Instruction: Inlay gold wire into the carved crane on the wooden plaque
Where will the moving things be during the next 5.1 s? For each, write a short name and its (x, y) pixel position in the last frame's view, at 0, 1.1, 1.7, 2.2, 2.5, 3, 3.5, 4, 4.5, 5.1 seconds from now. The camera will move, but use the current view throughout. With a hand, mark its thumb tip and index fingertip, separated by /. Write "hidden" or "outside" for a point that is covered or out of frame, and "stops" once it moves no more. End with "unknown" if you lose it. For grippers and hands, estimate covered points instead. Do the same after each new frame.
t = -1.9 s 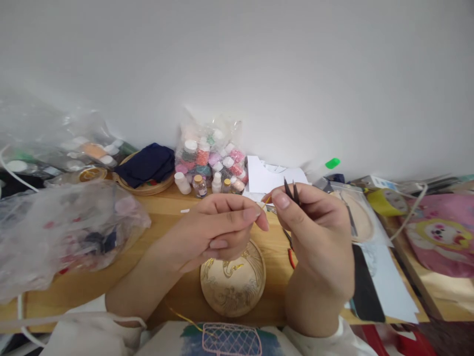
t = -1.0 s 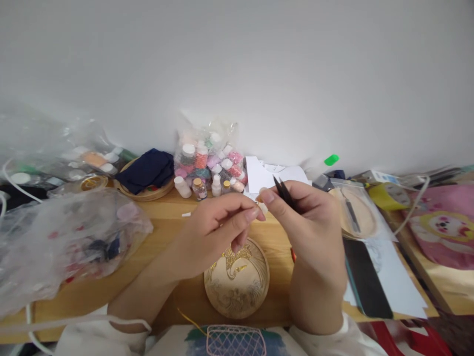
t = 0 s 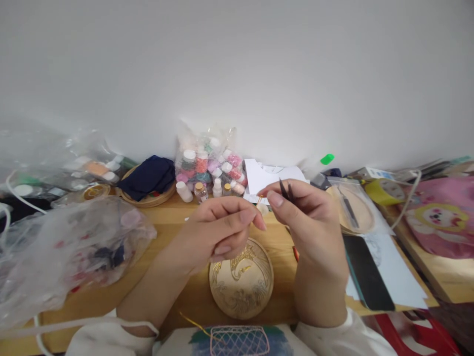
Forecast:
black tweezers: (288, 196) (274, 242) stops
red-handled scissors: (295, 252) (295, 252) (290, 246) (296, 238) hidden (293, 205) (314, 198) (305, 204) hidden hidden
long strand of gold wire: (259, 202) (242, 198) (254, 198) (256, 193) (250, 188) (242, 187) (246, 187) (249, 187) (236, 179) (242, 184)
left hand: (256, 208)/(260, 229) (243, 203)/(239, 230) (257, 205)/(254, 222) (260, 201)/(257, 215) (250, 196)/(248, 215) (244, 195)/(245, 212) (246, 191)/(248, 202) (254, 194)/(250, 208) (238, 183)/(232, 202) (242, 191)/(239, 214)
right hand: (266, 193)/(261, 198) (296, 246)/(297, 237) (302, 256)/(303, 247) (305, 255)/(307, 248) (308, 234)/(307, 239) (282, 205)/(288, 212) (302, 198)/(313, 211) (288, 204)/(302, 212) (268, 216)/(279, 223) (265, 222)/(279, 228)

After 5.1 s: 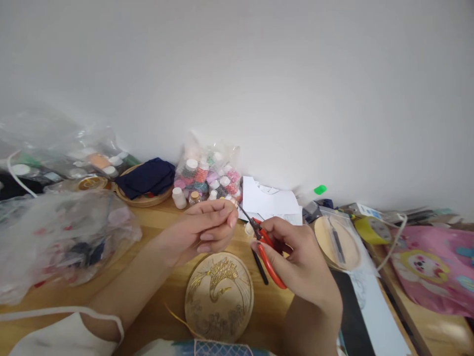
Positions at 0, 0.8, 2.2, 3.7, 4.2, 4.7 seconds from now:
red-handled scissors: (263, 240) (266, 245) (272, 247) (275, 247) (271, 248) (272, 254)
long strand of gold wire: (236, 202) (240, 205) (242, 208) hidden hidden (237, 219)
left hand: (234, 209)/(228, 230) (239, 211)/(237, 231) (243, 214)/(241, 232) unknown
right hand: (252, 242)/(264, 250) (255, 246)/(263, 253) (262, 247)/(271, 255) (263, 249)/(269, 255) (265, 248)/(265, 253) (260, 255)/(265, 260)

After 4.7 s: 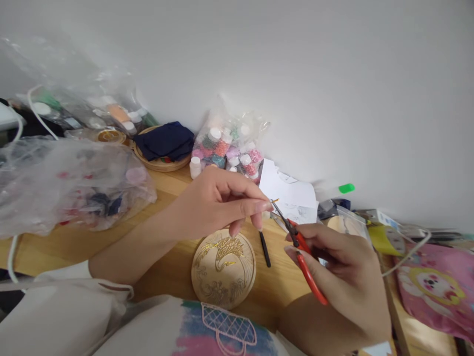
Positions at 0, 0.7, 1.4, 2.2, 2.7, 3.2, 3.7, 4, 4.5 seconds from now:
red-handled scissors: (298, 245) (296, 243) (286, 242) (282, 243) (281, 244) (300, 237) (316, 242) (297, 261) (296, 269)
left hand: (268, 204)/(269, 219) (262, 202)/(261, 222) (271, 201)/(261, 211) (271, 201)/(258, 212) (274, 204)/(258, 215) (239, 175)/(226, 181) (205, 182)/(212, 187) (221, 219)/(231, 222) (225, 219)/(240, 232)
right hand: (286, 243)/(288, 249) (283, 242)/(286, 249) (276, 241)/(280, 251) (275, 237)/(284, 257) (277, 240)/(292, 263) (297, 234)/(306, 259) (309, 238)/(311, 259) (291, 259)/(303, 280) (290, 269)/(295, 270)

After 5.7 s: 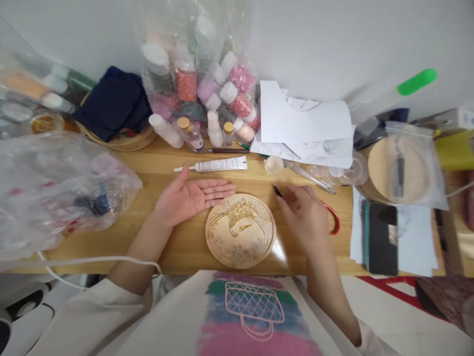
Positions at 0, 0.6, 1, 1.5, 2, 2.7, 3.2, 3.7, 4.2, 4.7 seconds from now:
white glue tube: (221, 164) (221, 164) (212, 169) (236, 199) (274, 166) (272, 213) (290, 201) (275, 198) (271, 198) (270, 199)
small white glue cap: (179, 169) (179, 169) (180, 171) (194, 197) (226, 161) (229, 156) (233, 163) stops
left hand: (196, 166)/(228, 183) (203, 174)/(226, 187) (207, 186)/(221, 194) (201, 170)/(229, 178) (227, 148)/(255, 156) (233, 146)/(261, 159) (236, 148)/(267, 169) (238, 148)/(268, 168) (239, 148)/(267, 167) (237, 147)/(265, 161)
right hand: (282, 197)/(281, 188) (267, 184)/(264, 179) (226, 172)/(219, 168) (245, 213)/(240, 201) (275, 159)/(260, 155) (289, 195)/(270, 207) (304, 179)/(287, 193) (271, 179)/(266, 195) (266, 181)/(261, 195) (266, 182)/(261, 196)

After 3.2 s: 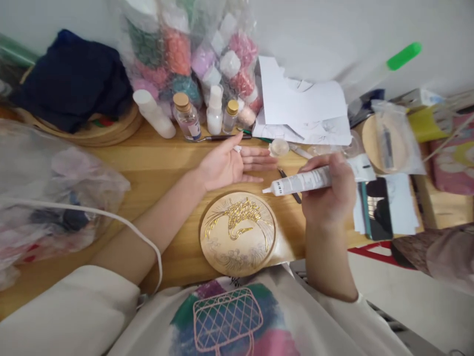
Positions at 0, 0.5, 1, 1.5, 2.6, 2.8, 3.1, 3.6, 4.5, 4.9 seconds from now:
white glue tube: (315, 178) (292, 179) (288, 180) (287, 181) (288, 182) (288, 182) (289, 180) (288, 181) (302, 172) (280, 159)
left hand: (238, 132)/(274, 152) (240, 133)/(275, 151) (242, 131)/(272, 150) (239, 132)/(270, 144) (240, 134)/(271, 147) (243, 137)/(273, 152) (243, 138)/(273, 149) (242, 137)/(272, 148) (243, 134)/(276, 153) (243, 130)/(272, 139)
right hand: (332, 150)/(310, 170) (286, 159)/(281, 178) (281, 162)/(276, 179) (280, 163)/(276, 180) (278, 166)/(276, 181) (279, 167)/(278, 181) (281, 165)/(280, 181) (279, 166)/(277, 182) (319, 146)/(297, 164) (293, 151)/(284, 155)

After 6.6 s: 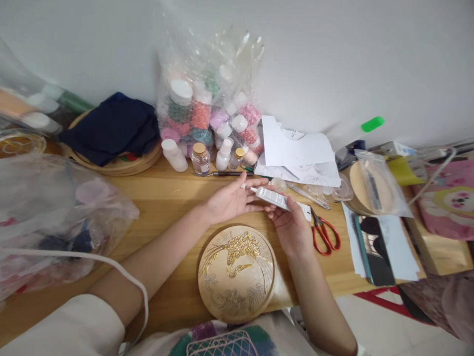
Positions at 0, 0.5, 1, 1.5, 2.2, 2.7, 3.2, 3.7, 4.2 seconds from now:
black tweezers: hidden hidden hidden hidden (288, 215) (332, 214) (340, 207) (318, 209) (296, 215)
small snippet of gold wire: hidden hidden (280, 204) (267, 189) hidden hidden hidden hidden hidden
white glue tube: (278, 201) (281, 201) (281, 188) (268, 187) (252, 187) stops
small white glue cap: (244, 186) (245, 186) (249, 169) (210, 180) stops
left hand: (252, 173)/(272, 182) (248, 168)/(272, 185) (239, 166)/(284, 203) (244, 172)/(278, 192) (236, 162)/(267, 173) (242, 169)/(276, 195) (248, 173)/(276, 202) (248, 173)/(278, 198) (241, 169)/(275, 200)
right hand: (287, 194)/(277, 195) (294, 194)/(282, 195) (297, 194)/(288, 195) (262, 209)/(263, 201) (290, 222)/(291, 225) (338, 219)/(345, 201) (340, 209)/(330, 205) (294, 203)/(302, 203) (277, 207)/(274, 200)

